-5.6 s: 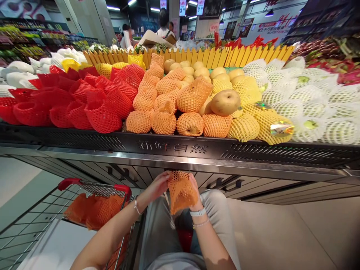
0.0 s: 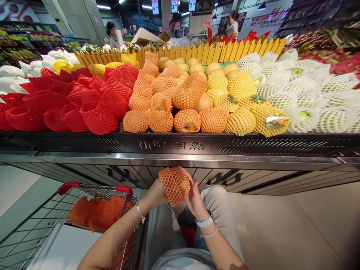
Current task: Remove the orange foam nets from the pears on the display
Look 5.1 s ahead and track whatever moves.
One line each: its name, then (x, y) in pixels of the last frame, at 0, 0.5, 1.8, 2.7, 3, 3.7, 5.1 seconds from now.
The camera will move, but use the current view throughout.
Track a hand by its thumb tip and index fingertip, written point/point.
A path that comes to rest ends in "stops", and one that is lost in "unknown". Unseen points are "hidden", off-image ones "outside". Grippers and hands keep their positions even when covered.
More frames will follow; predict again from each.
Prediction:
orange foam net: (174, 185) (177, 185) (186, 181) (177, 179) (182, 181) (180, 184) (184, 186)
yellow-brown pear: (178, 184) (180, 186) (194, 182) (179, 179) (185, 181) (181, 185) (186, 186)
left hand: (179, 196)/(182, 187) (172, 189)/(176, 189) (162, 171)/(165, 167) (168, 174)/(174, 173) (171, 177)/(179, 176) (173, 180)/(175, 177) (177, 184)/(176, 178)
right hand: (196, 181)/(182, 169) (188, 180)/(181, 175) (199, 181)/(202, 172) (181, 198)/(191, 170) (190, 191)/(199, 172) (197, 180)/(193, 170) (197, 176)/(195, 177)

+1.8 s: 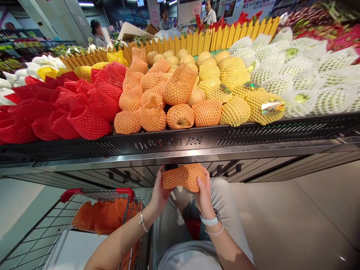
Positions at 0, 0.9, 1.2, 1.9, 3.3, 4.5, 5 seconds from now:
orange foam net: (184, 178) (175, 177) (181, 178) (178, 182) (183, 183) (174, 178) (176, 175)
yellow-brown pear: (193, 178) (177, 177) (183, 178) (180, 182) (185, 183) (174, 180) (176, 177)
left hand: (159, 171)/(163, 165) (166, 172)/(172, 171) (169, 175)/(178, 174) (171, 178)/(173, 175) (176, 181)/(175, 175) (164, 173)/(168, 170) (175, 184)/(170, 167)
right hand: (198, 177)/(201, 167) (180, 195)/(189, 166) (189, 187)/(197, 167) (195, 176)/(191, 166) (195, 172)/(193, 173) (170, 189)/(179, 170) (181, 180)/(181, 169)

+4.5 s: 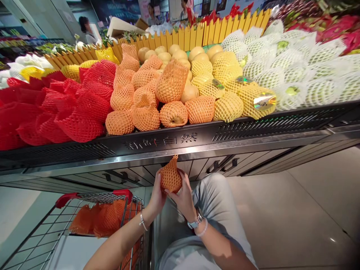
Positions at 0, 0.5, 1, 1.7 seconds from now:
orange foam net: (171, 177) (173, 174) (163, 177) (188, 172)
yellow-brown pear: (171, 179) (173, 176) (163, 179) (188, 171)
left hand: (161, 173)/(165, 170) (172, 183)/(167, 166) (165, 177)/(162, 170) (161, 173)/(167, 166)
right hand: (167, 188)/(176, 169) (178, 178)/(178, 167) (167, 192)/(168, 171) (191, 175)/(200, 165)

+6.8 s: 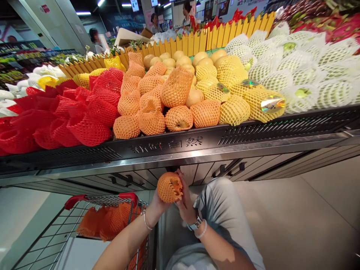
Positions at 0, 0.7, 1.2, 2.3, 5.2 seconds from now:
orange foam net: (169, 187) (179, 190) (175, 186) (181, 184) (170, 185)
yellow-brown pear: (168, 187) (179, 190) (174, 187) (179, 185) (169, 185)
left hand: (170, 180)/(174, 174) (173, 184)/(179, 180) (167, 177)/(175, 176) (170, 207)/(169, 178) (161, 174)/(170, 167)
right hand: (180, 200)/(180, 174) (177, 187)/(177, 177) (169, 197)/(178, 179) (191, 181)/(180, 177) (164, 202)/(173, 180)

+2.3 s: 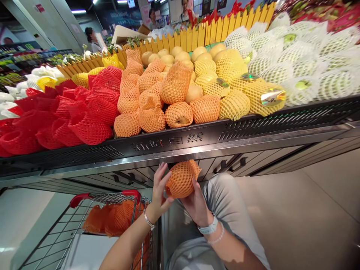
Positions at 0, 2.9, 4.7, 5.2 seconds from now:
orange foam net: (182, 179) (171, 181) (97, 29) (129, 37)
yellow-brown pear: (181, 180) (170, 182) (103, 41) (134, 45)
left hand: (171, 202)/(170, 174) (162, 171)/(171, 163) (125, 56)/(84, 25) (142, 43)/(123, 34)
right hand: (192, 176)/(181, 173) (165, 197)/(174, 177) (168, 85)/(160, 87) unknown

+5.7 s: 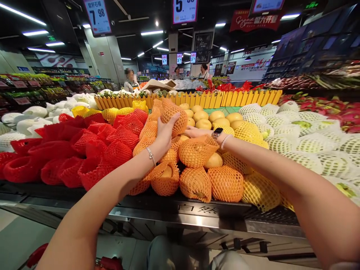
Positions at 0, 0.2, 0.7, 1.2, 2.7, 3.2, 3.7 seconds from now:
orange foam net: (173, 118) (173, 118) (175, 112) (195, 127) (190, 141) stops
yellow-brown pear: (174, 120) (175, 121) (176, 115) (193, 128) hidden hidden hidden
yellow-brown pear: (184, 138) (189, 135) (187, 119) hidden (234, 124) hidden hidden
left hand: (179, 114)/(170, 110) (177, 112)/(167, 112) (186, 115)/(169, 108) (195, 140)/(193, 118) (143, 198)/(154, 178) outside outside
right hand: (187, 141)/(178, 137) (188, 144)/(182, 128) (184, 132)/(183, 111) unknown

